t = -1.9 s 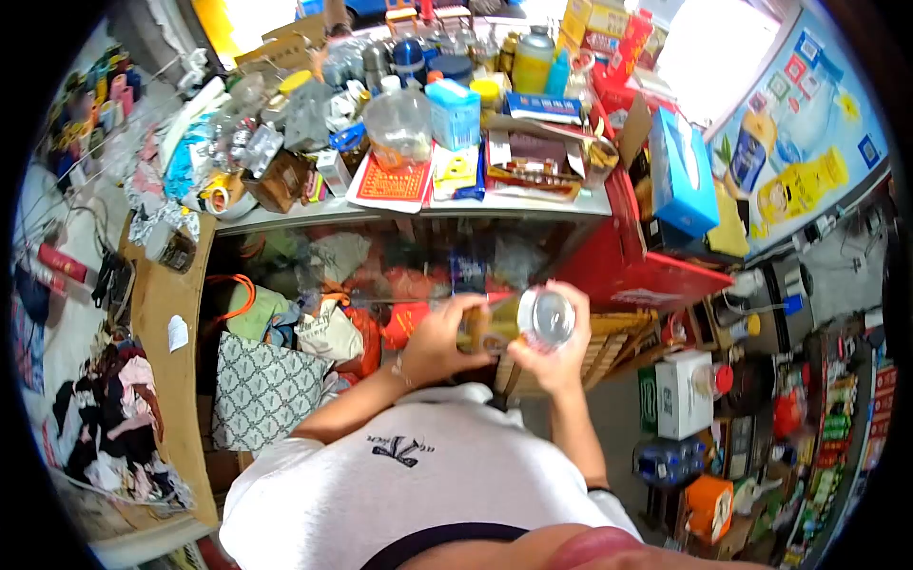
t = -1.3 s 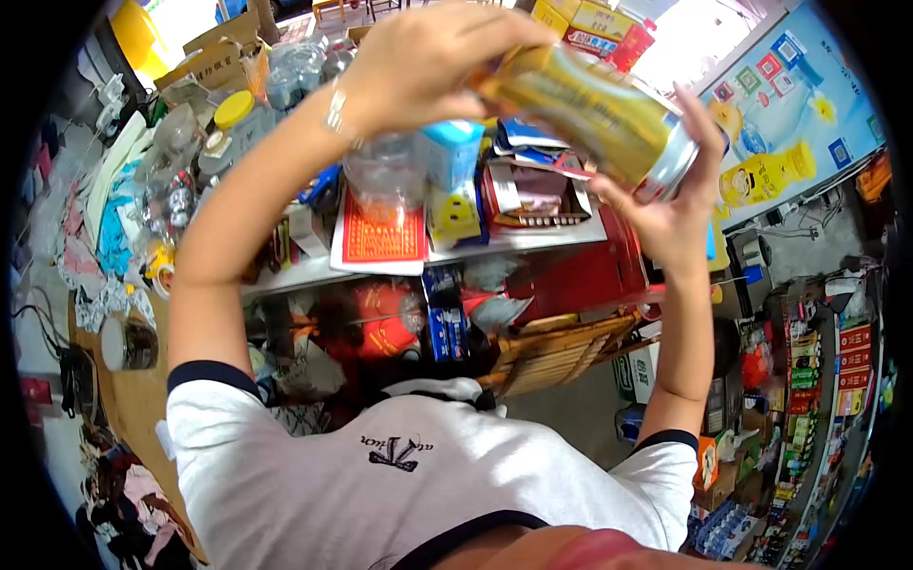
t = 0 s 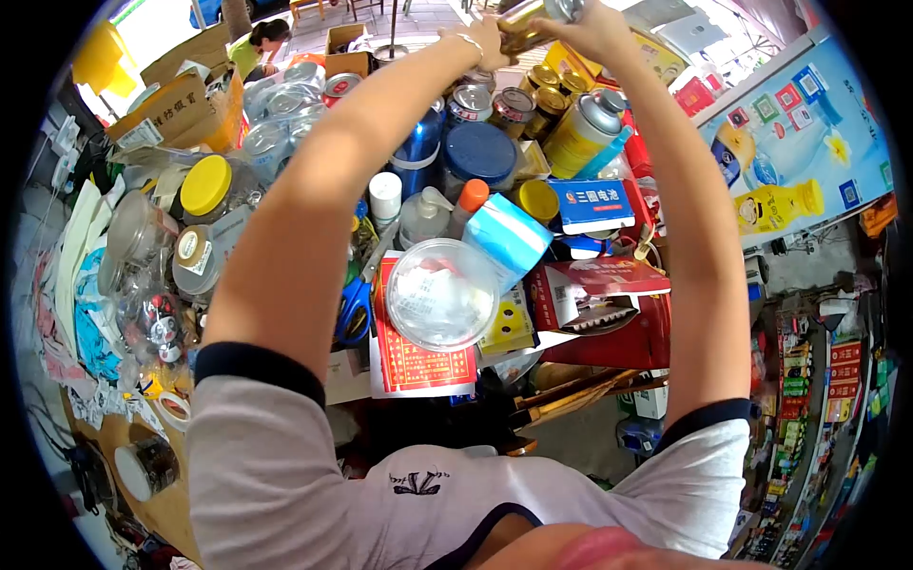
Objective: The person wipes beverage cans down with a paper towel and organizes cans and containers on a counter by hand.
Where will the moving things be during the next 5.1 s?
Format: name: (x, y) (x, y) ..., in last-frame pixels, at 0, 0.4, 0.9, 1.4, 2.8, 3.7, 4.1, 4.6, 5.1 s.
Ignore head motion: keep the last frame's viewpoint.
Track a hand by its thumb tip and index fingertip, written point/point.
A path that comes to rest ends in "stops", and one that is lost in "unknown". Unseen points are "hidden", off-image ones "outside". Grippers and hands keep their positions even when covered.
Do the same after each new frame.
gold beer can with silver top: (536, 21) (513, 52) (506, 61) (501, 70) (514, 81) stops
gold and black Budweiser can: (572, 88) (572, 88) (572, 88) (572, 88) (572, 88) (572, 88) (572, 88) (542, 47) (582, 29)
left hand: (516, 62)/(495, 28) (497, 86)/(472, 61) (497, 89)/(477, 58) (494, 89)/(493, 62) (495, 87)/(495, 73) (494, 86)/(500, 69) unknown
right hand: (543, 19)/outside (501, 58)/(537, 27) (499, 71)/(516, 40) (502, 87)/(503, 58) (500, 72)/(498, 69) (537, 88)/(539, 72) (543, 83)/(541, 66) (564, 55)/(560, 36) (605, 20)/(600, 3)

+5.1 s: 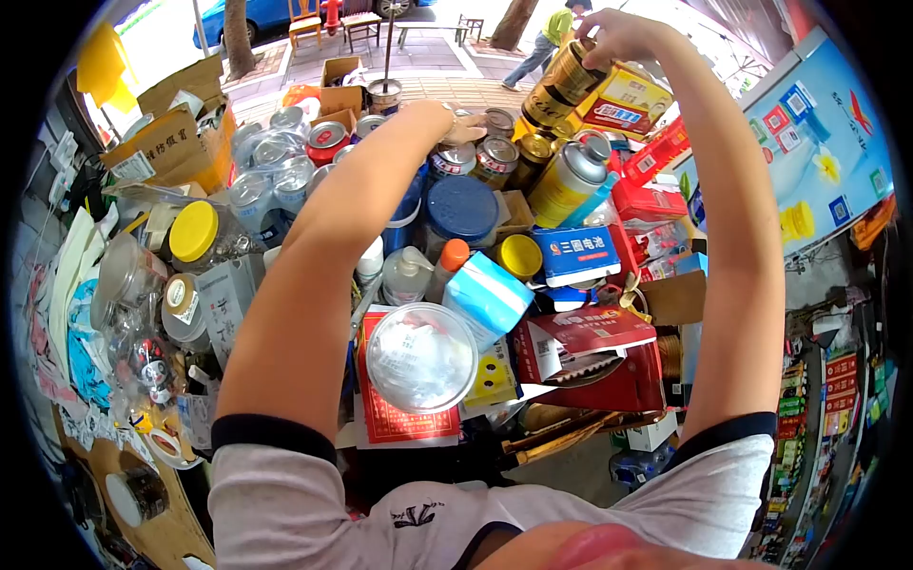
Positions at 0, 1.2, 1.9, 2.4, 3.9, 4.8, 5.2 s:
gold and black Budweiser can: (562, 84) (640, 519) (561, 516) (515, 541) (476, 565) (480, 568) (479, 560)
white paper towel: hidden (686, 559) (544, 542) hidden outside outside (516, 563)
left hand: (489, 135)/(484, 110) (624, 547)/(633, 472) (569, 542)/(572, 517) (514, 556)/(524, 536) outside/(482, 559) outside/(484, 567) outside/(479, 559)
right hand: (590, 63)/(585, 44) (678, 563)/(673, 538) (553, 543)/(550, 530) (517, 533)/(511, 525) outside/(532, 561) outside (529, 566)/(524, 554)

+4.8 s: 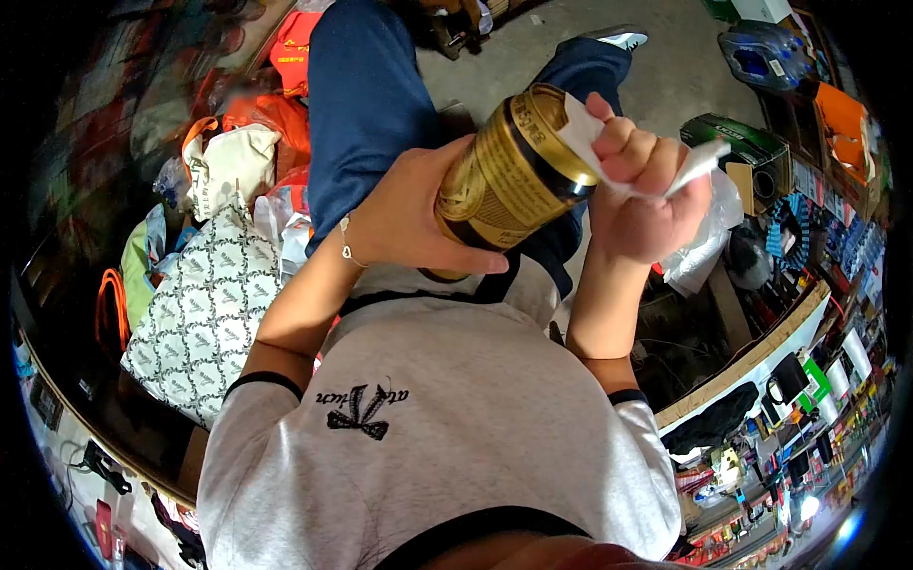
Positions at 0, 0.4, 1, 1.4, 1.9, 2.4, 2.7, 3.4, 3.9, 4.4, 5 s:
gold and black Budweiser can: (511, 178) (496, 149) (488, 163) (492, 168) (490, 183) (490, 214) (479, 235) (457, 216) (485, 204) (450, 178) (465, 174)
white paper towel: (628, 157) (625, 115) (588, 156) (569, 151) (559, 173) (598, 193) (604, 194) (587, 139) (580, 108) (596, 106) (585, 116)
left hand: (502, 262)/(504, 159) (487, 221)/(469, 128) (465, 206)/(442, 123) (472, 211)/(451, 125) (481, 225)/(468, 135) (472, 289)/(500, 184) (402, 294)/(514, 218) (369, 174)/(502, 256) (435, 220)/(518, 196) (342, 197)/(498, 202) (397, 209)/(497, 159)
right hand: (692, 160)/(633, 185) (681, 122)/(634, 61) (581, 150)/(552, 122) (565, 184)/(556, 147) (569, 207)/(579, 190) (678, 221)/(640, 222) (676, 235)/(646, 222) (606, 171)/(598, 145) (623, 144)/(609, 112) (633, 125)/(616, 93) (605, 133)/(549, 85)

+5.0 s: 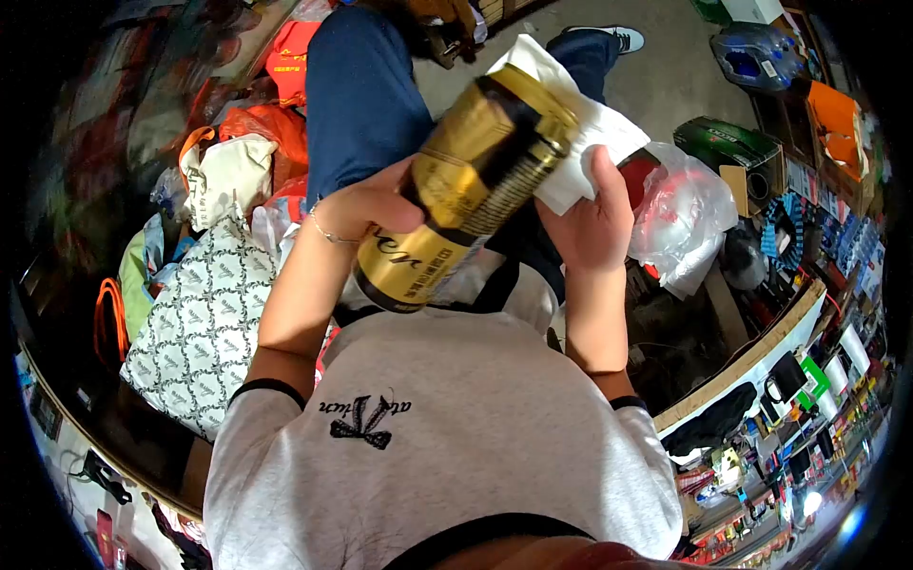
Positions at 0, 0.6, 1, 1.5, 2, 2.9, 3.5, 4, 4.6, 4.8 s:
gold and black Budweiser can: (465, 188) (486, 190) (448, 227) (464, 156) (401, 125) (447, 197) (439, 174) (353, 154) (397, 146) (414, 156)
white paper towel: (582, 128) (606, 116) (504, 119) (453, 215) (428, 280) (510, 127) (450, 210) (418, 296) (403, 257) (417, 223)
left hand: (400, 223)/(496, 172) (466, 218)/(480, 152) (436, 173)/(456, 121) (333, 155)/(433, 118) (339, 194)/(458, 123) (426, 193)/(449, 128) (359, 144)/(446, 127) (294, 135)/(389, 90) (365, 157)/(418, 111) (378, 149)/(420, 114)
right hand: (601, 145)/(546, 98) (637, 114)/(563, 80) (506, 192)/(456, 146) (453, 289)/(406, 256) (454, 357)/(410, 323) (503, 150)/(490, 90) (453, 258)/(414, 217) (425, 341)/(395, 312) (393, 285)/(363, 257) (401, 263)/(372, 222)

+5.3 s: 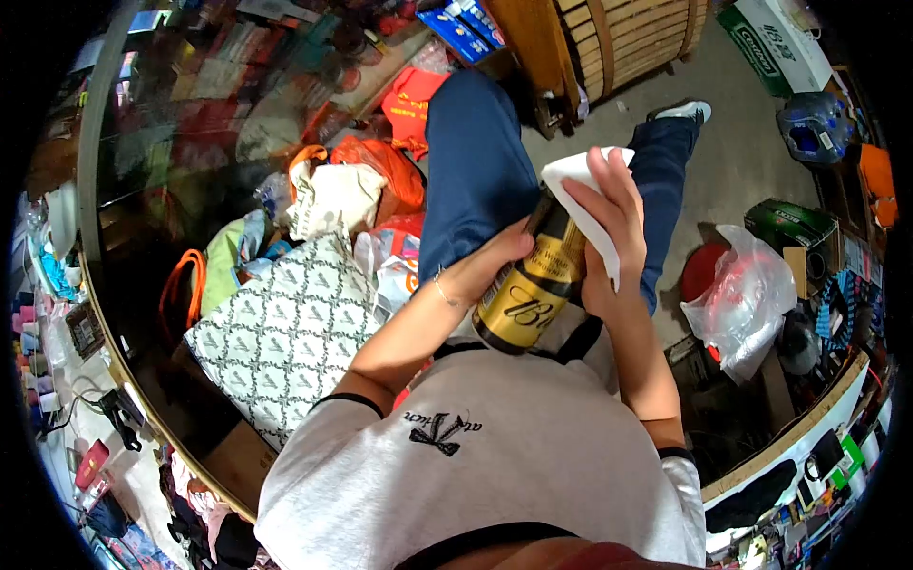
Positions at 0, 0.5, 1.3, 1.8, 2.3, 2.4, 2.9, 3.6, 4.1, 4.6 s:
gold and black Budweiser can: (535, 274) (528, 275) (525, 210) (514, 180) (550, 232) (540, 254) (551, 255) (530, 212) (528, 200) (544, 209)
white paper towel: (585, 202) (590, 218) (493, 297) (502, 298) (544, 262) (570, 235) (598, 190) (562, 209) (543, 228) (543, 264)
left hand: (523, 219)/(562, 210) (516, 208)/(559, 209) (475, 180)/(558, 206) (466, 159)/(537, 158) (501, 183)/(565, 200) (510, 185)/(565, 202) (548, 248)/(577, 215) (502, 164)/(545, 173) (509, 171)/(564, 187) (511, 179)/(571, 200)
right hand: (580, 228)/(571, 185) (589, 240)/(576, 195) (496, 355)/(466, 312) (506, 350)/(480, 306) (533, 296)/(519, 259) (548, 278)/(539, 234) (595, 220)/(590, 174) (566, 228)/(542, 199) (536, 259)/(536, 213) (538, 284)/(533, 267)

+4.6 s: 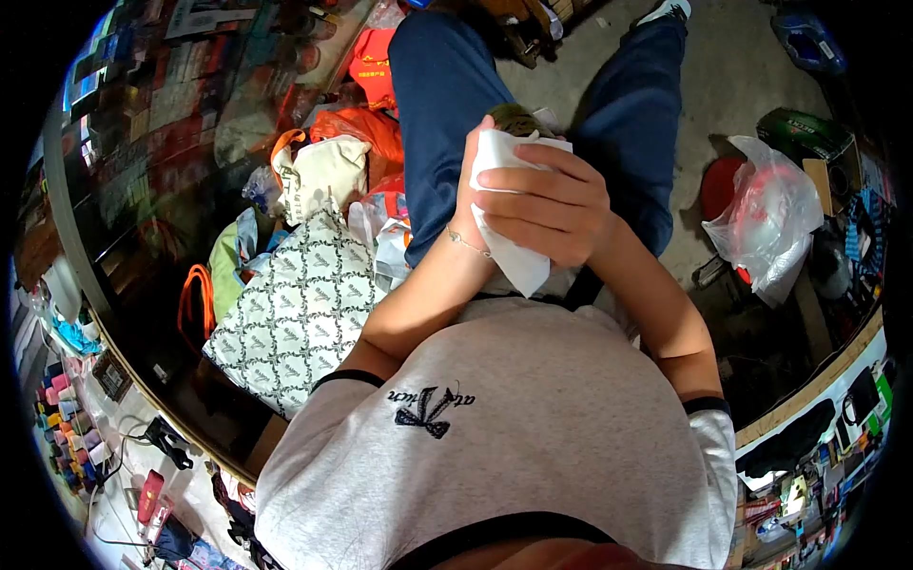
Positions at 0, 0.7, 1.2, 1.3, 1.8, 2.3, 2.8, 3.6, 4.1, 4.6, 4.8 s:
gold and black Budweiser can: (511, 140) (484, 145) (472, 150) (472, 153) (490, 155) (508, 158) (486, 181) (486, 155) (476, 162) (461, 108) (503, 118)
white paper towel: (514, 204) (561, 199) (487, 155) (486, 160) (502, 193) (537, 182) (513, 193) (502, 155) (574, 109) (557, 158) (585, 132)
left hand: (467, 114)/(540, 123) (439, 114)/(500, 110) (432, 120)/(482, 96) (433, 123)/(483, 100) (468, 135)/(511, 119) (486, 123)/(546, 126) (474, 152)/(531, 138) (455, 124)/(499, 116) (435, 130)/(483, 120) (461, 113)/(431, 72) (506, 119)/(475, 68)
right hand: (512, 228)/(501, 209) (563, 220)/(551, 195) (494, 174)/(475, 117) (493, 175)/(469, 120) (492, 198)/(456, 162) (531, 210)/(505, 164) (513, 224)/(485, 189) (505, 152)/(494, 129) (581, 122)/(559, 97) (559, 181)/(543, 108) (576, 165)/(569, 102)

